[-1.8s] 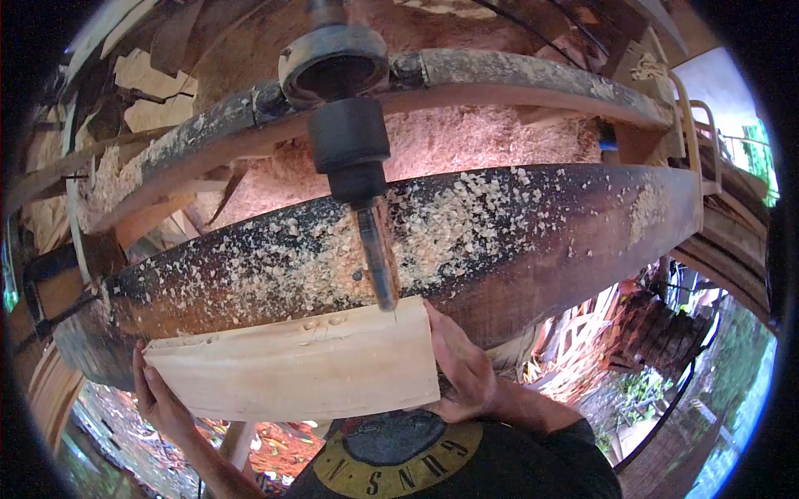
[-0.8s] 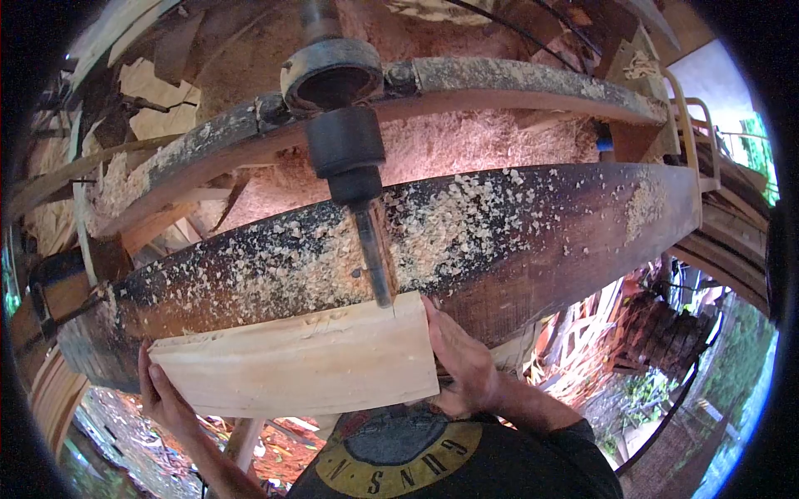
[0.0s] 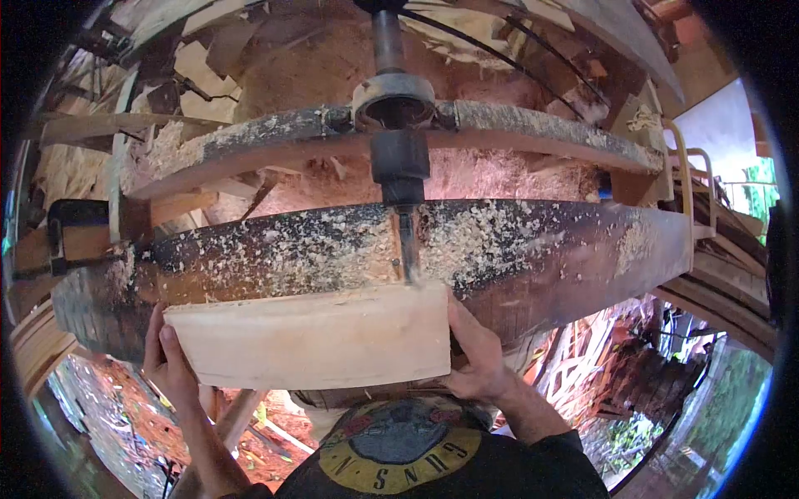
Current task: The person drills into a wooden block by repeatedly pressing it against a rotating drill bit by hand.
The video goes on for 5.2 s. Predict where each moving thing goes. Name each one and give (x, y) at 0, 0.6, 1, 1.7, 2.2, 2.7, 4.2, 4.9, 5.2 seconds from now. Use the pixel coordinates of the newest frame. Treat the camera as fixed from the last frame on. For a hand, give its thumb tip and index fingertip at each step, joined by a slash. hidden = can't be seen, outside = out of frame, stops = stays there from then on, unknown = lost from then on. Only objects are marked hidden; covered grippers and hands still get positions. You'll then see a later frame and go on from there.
pale rectangular wooden block: (307, 339) (302, 323) (302, 324) (334, 359) (320, 354) (319, 346) (316, 342) (312, 330) (308, 319)
left hand: (163, 327)/(157, 308) (160, 308)/(154, 290) (162, 313)/(155, 294) (187, 340)/(175, 316) (168, 338)/(157, 317) (165, 331)/(155, 309) (166, 326)/(156, 308) (165, 316)/(155, 299) (160, 305)/(152, 287)
right hand: (423, 367)/(441, 294) (420, 359)/(443, 280) (413, 366)/(445, 281) (440, 396)/(463, 324) (431, 388)/(449, 326) (427, 387)/(456, 318) (431, 384)/(449, 302) (427, 369)/(444, 288) (425, 359)/(442, 280)

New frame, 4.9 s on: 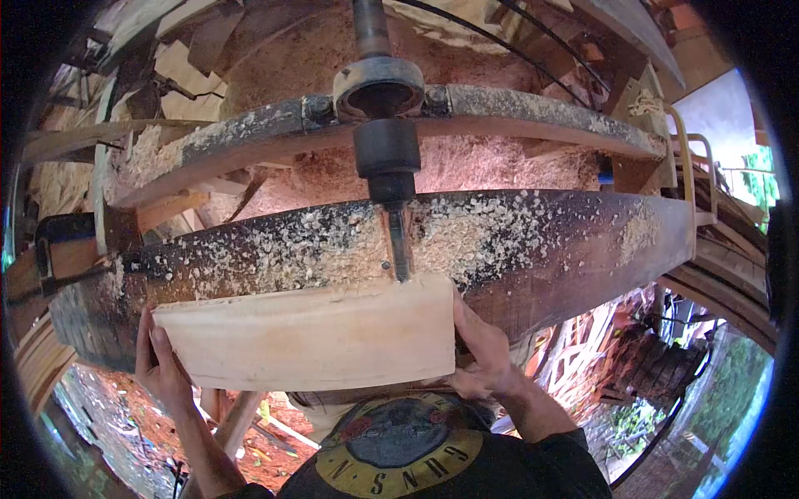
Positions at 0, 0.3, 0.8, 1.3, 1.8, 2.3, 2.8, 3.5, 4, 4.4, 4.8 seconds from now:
pale rectangular wooden block: (302, 338) (297, 328) (305, 348) (303, 331) (312, 357) (317, 355) (317, 350) (315, 337) (316, 327) (314, 345) (320, 356)
left hand: (155, 329)/(144, 311) (149, 318)/(141, 299) (157, 334)/(145, 315) (155, 333)/(144, 314) (160, 341)/(150, 320) (160, 339)/(149, 318) (160, 336)/(150, 316) (159, 331)/(149, 312) (158, 324)/(148, 306) (161, 333)/(149, 311) (165, 343)/(154, 321)
right hand: (424, 375)/(440, 290) (421, 365)/(437, 282) (426, 387)/(441, 304) (425, 370)/(441, 281) (429, 396)/(446, 325) (433, 396)/(453, 326) (435, 400)/(451, 318) (438, 378)/(451, 289) (439, 362)/(456, 274) (432, 386)/(454, 301) (437, 391)/(451, 325)

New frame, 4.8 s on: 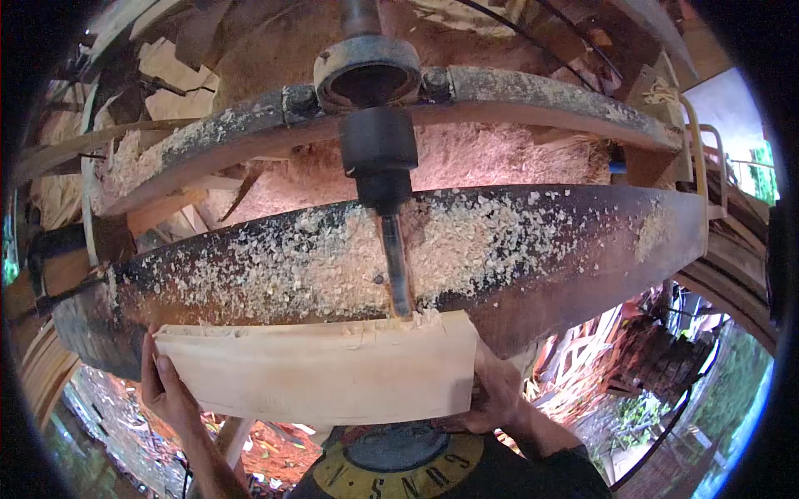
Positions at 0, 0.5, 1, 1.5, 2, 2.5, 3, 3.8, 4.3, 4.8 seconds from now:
pale rectangular wooden block: (315, 371) (321, 366) (319, 363) (318, 357) (317, 344) (317, 348) (319, 371) (322, 353) stops
right hand: (439, 407)/(454, 340) (447, 399)/(476, 335) (444, 399)/(460, 325) (457, 378)/(467, 307) (458, 355)/(474, 284) (448, 374)/(477, 291) (442, 403)/(452, 339) (447, 376)/(471, 297) (449, 390)/(472, 316) (448, 382)/(475, 305)

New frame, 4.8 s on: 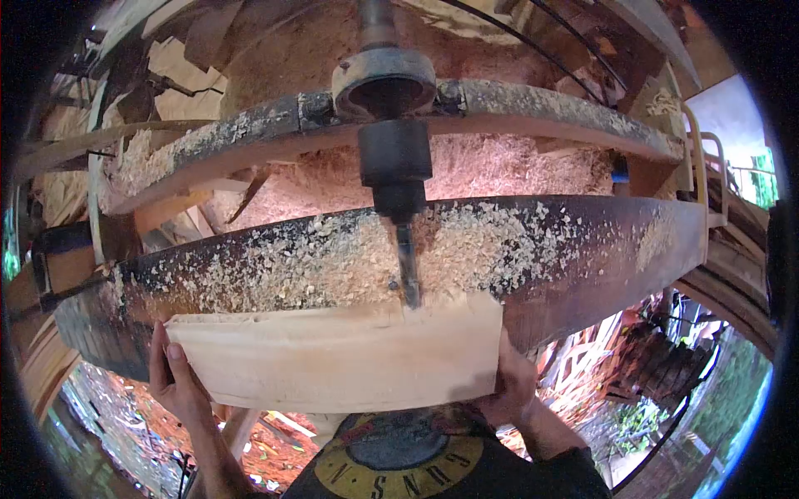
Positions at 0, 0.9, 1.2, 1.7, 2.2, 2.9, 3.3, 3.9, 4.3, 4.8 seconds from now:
right hand: (455, 385)/(483, 311) (454, 405)/(492, 319) (462, 408)/(489, 332) (457, 418)/(492, 345) (466, 375)/(478, 312) (454, 408)/(485, 331) (449, 399)/(480, 320) (448, 414)/(477, 333) (445, 416)/(472, 343) (448, 396)/(481, 312)

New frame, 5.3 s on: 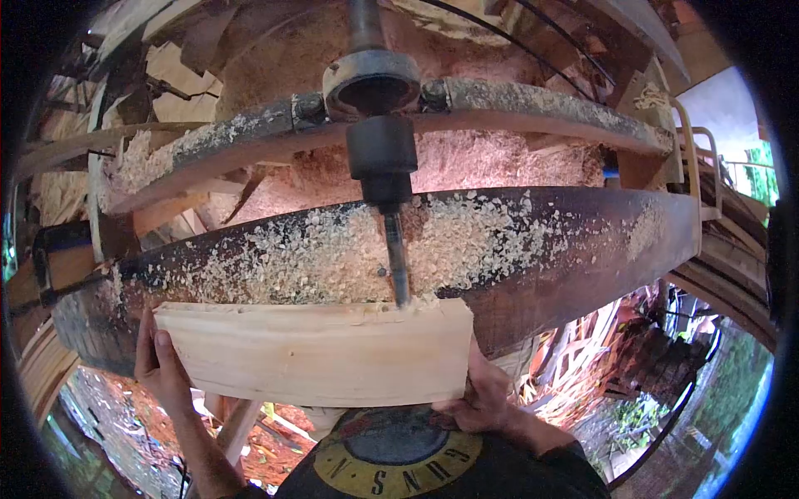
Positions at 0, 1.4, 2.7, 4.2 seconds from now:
right hand: (434, 406)/(464, 331) (441, 391)/(469, 306) (432, 390)/(460, 308) (429, 385)/(451, 305)

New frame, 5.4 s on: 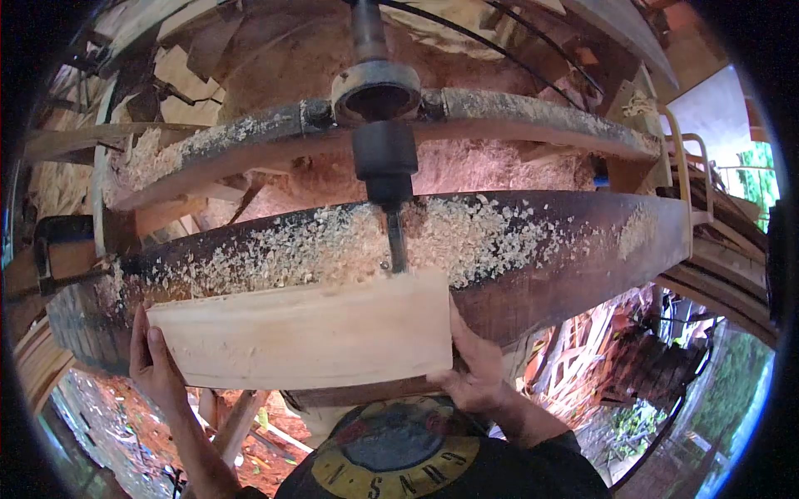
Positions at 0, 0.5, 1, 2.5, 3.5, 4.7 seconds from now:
pale rectangular wooden block: (300, 336) (299, 348) (300, 333) (303, 348) (331, 330) (330, 325)
left hand: (150, 330)/(139, 310) (155, 328)/(142, 307) (152, 323)/(139, 302) (145, 331)/(137, 310) (166, 328)/(150, 307) (165, 322)/(152, 303)
right hand: (424, 379)/(443, 303) (427, 387)/(448, 312) (424, 377)/(442, 303) (421, 400)/(434, 335) (462, 367)/(475, 295) (457, 364)/(474, 290)

